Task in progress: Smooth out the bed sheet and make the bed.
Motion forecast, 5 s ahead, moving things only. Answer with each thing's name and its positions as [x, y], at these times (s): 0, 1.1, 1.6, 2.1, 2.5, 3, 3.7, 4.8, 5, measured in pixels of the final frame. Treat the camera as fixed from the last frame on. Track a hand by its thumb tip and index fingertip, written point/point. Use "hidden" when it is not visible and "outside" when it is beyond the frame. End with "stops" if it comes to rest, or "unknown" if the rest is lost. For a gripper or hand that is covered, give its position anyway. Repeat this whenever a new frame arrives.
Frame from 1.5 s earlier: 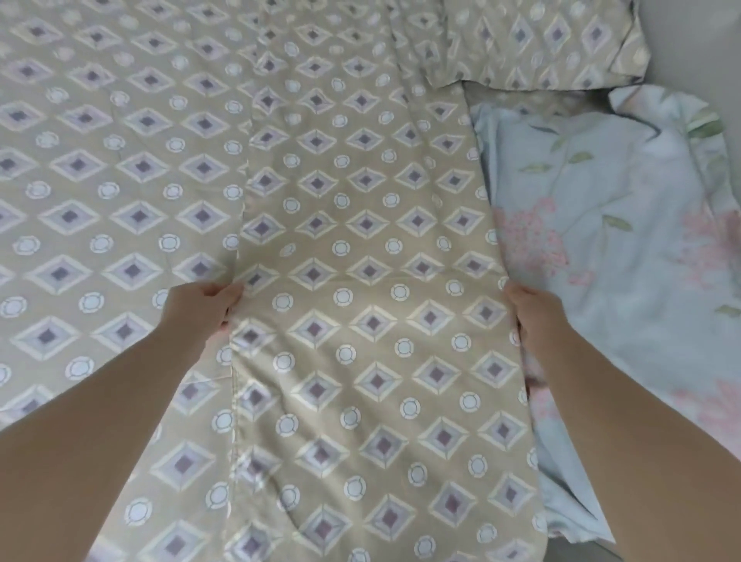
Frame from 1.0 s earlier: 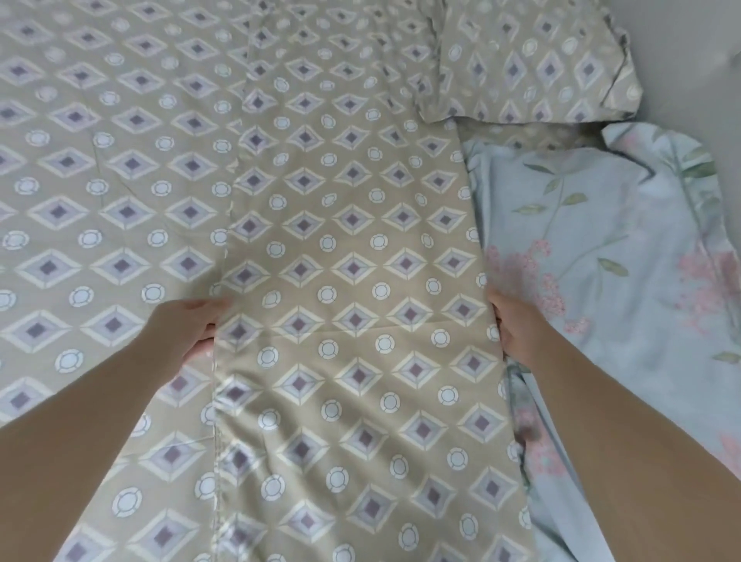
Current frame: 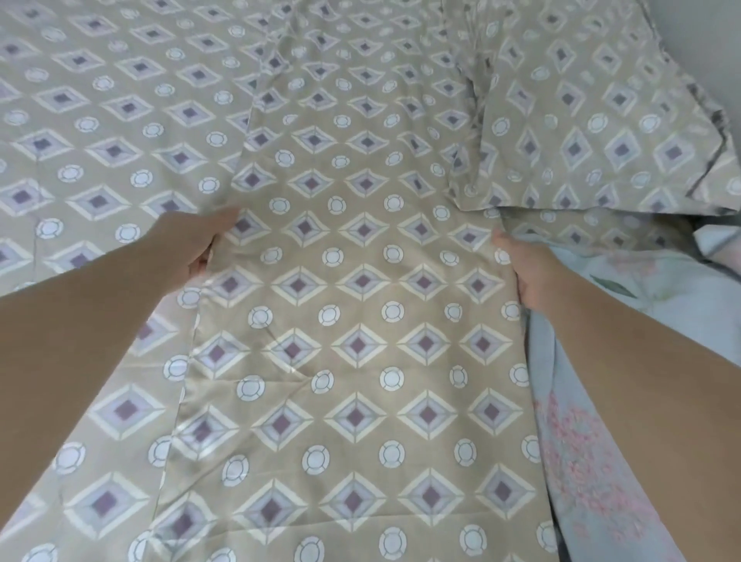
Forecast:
beige diamond-patterned bed cover: [301, 278] [316, 215] [315, 187] [305, 145] [296, 140] [310, 206] [278, 307] outside outside
left hand: [244, 209]/[230, 223] [366, 167]/[362, 123] [310, 141]/[289, 109] [306, 146]/[285, 113] [304, 145]/[274, 108] [308, 176]/[312, 135] [239, 395]/[292, 363] outside outside
right hand: [488, 224]/[491, 252] [421, 210]/[427, 178] [426, 206]/[431, 185] [376, 101]/[386, 77] [316, 101]/[312, 74] [425, 195]/[416, 165] [451, 406]/[415, 363] outside outside

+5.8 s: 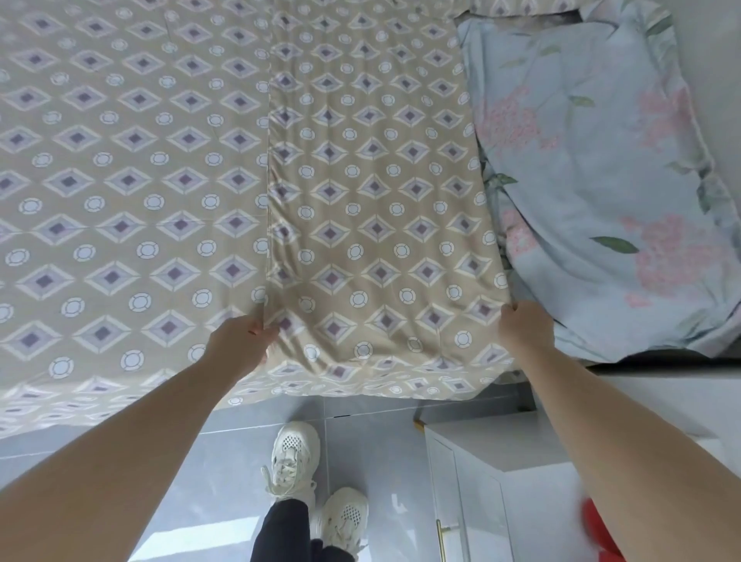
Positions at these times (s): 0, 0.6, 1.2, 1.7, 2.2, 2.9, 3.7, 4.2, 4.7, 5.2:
beige diamond-patterned bed cover: [255, 197] [260, 198] [275, 161] stops
light blue floral pillow: [602, 185] [602, 185] [602, 185] [525, 230] [544, 222] [526, 219] [550, 178] [547, 204] [541, 190] [547, 186]
left hand: [277, 327]/[265, 346] [271, 348]/[265, 347] [422, 245]/[422, 252] [553, 128]/[494, 144] [547, 126]/[520, 145] [528, 75]/[503, 79] [582, 230]/[570, 226] [618, 150]/[627, 113] [586, 244]/[618, 220] [575, 265]/[617, 258]
right hand: [513, 307]/[513, 316] [511, 330]/[507, 347] [650, 260]/[642, 260] [658, 182]/[678, 198] [730, 156]/[721, 162] [663, 125]/[674, 114] outside [658, 210]/[667, 195] [710, 210]/[737, 193] [675, 244]/[689, 223]

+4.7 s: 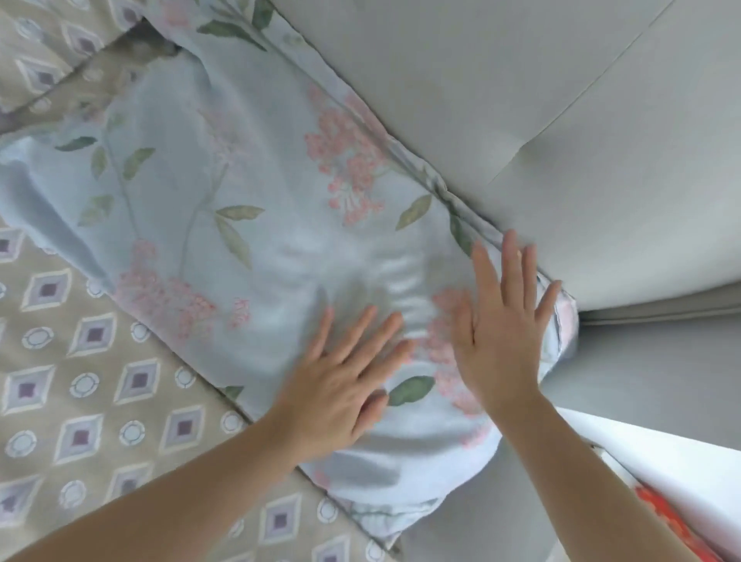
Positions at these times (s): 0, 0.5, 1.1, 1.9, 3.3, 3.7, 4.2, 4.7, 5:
beige diamond-patterned bed cover: [104, 406] [104, 406] [104, 406] [104, 406] [104, 406] outside outside outside outside
light blue floral pillow: [307, 267] [307, 262] [317, 278] [333, 289] [371, 263] [331, 268] stops
left hand: [378, 386]/[391, 330] [382, 433]/[417, 390] [302, 280]/[302, 233] [201, 187]/[178, 136] [123, 377]/[77, 346] outside outside outside outside
right hand: [466, 289]/[480, 240] [462, 320]/[460, 277] [390, 283]/[393, 241] [280, 188]/[268, 145] [221, 343]/[190, 312] [314, 541]/[260, 511] outside outside outside

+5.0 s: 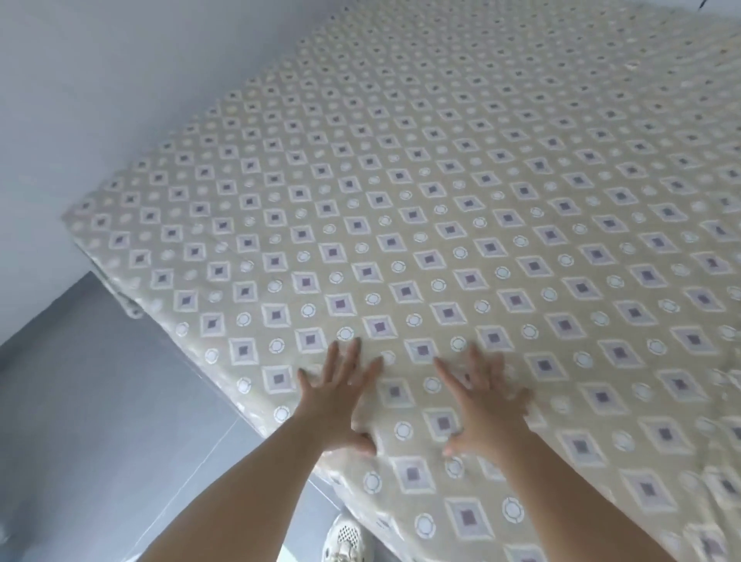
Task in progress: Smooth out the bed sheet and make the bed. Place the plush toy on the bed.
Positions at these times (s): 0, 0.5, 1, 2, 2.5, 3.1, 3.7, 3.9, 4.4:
beige diamond-patterned bed cover: [440, 243] [388, 201] [386, 194] outside stops
left hand: [372, 449]/[378, 353] [215, 349]/[213, 297] [254, 322]/[255, 262] [642, 499]/[635, 431] unknown
right hand: [441, 446]/[437, 352] [303, 325]/[276, 293] [305, 287]/[312, 231] outside unknown

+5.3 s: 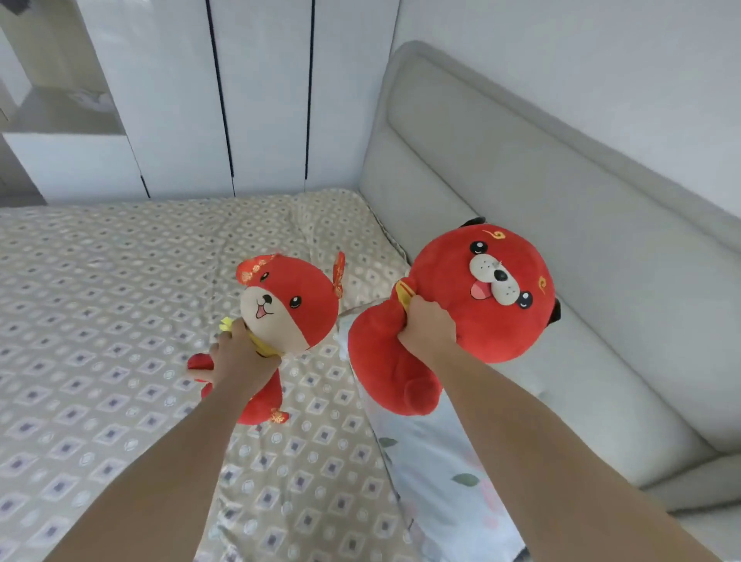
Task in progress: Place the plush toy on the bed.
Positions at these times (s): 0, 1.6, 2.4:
small red plush dog with yellow scarf: [269, 336] [350, 295] [330, 322]
large red plush dog with black ears: [446, 313] [411, 267] [396, 295]
left hand: [273, 361]/[245, 330] [336, 316]/[324, 282] [228, 417]/[219, 357]
right hand: [409, 322]/[411, 316] [386, 284]/[382, 286] [316, 417]/[306, 395]

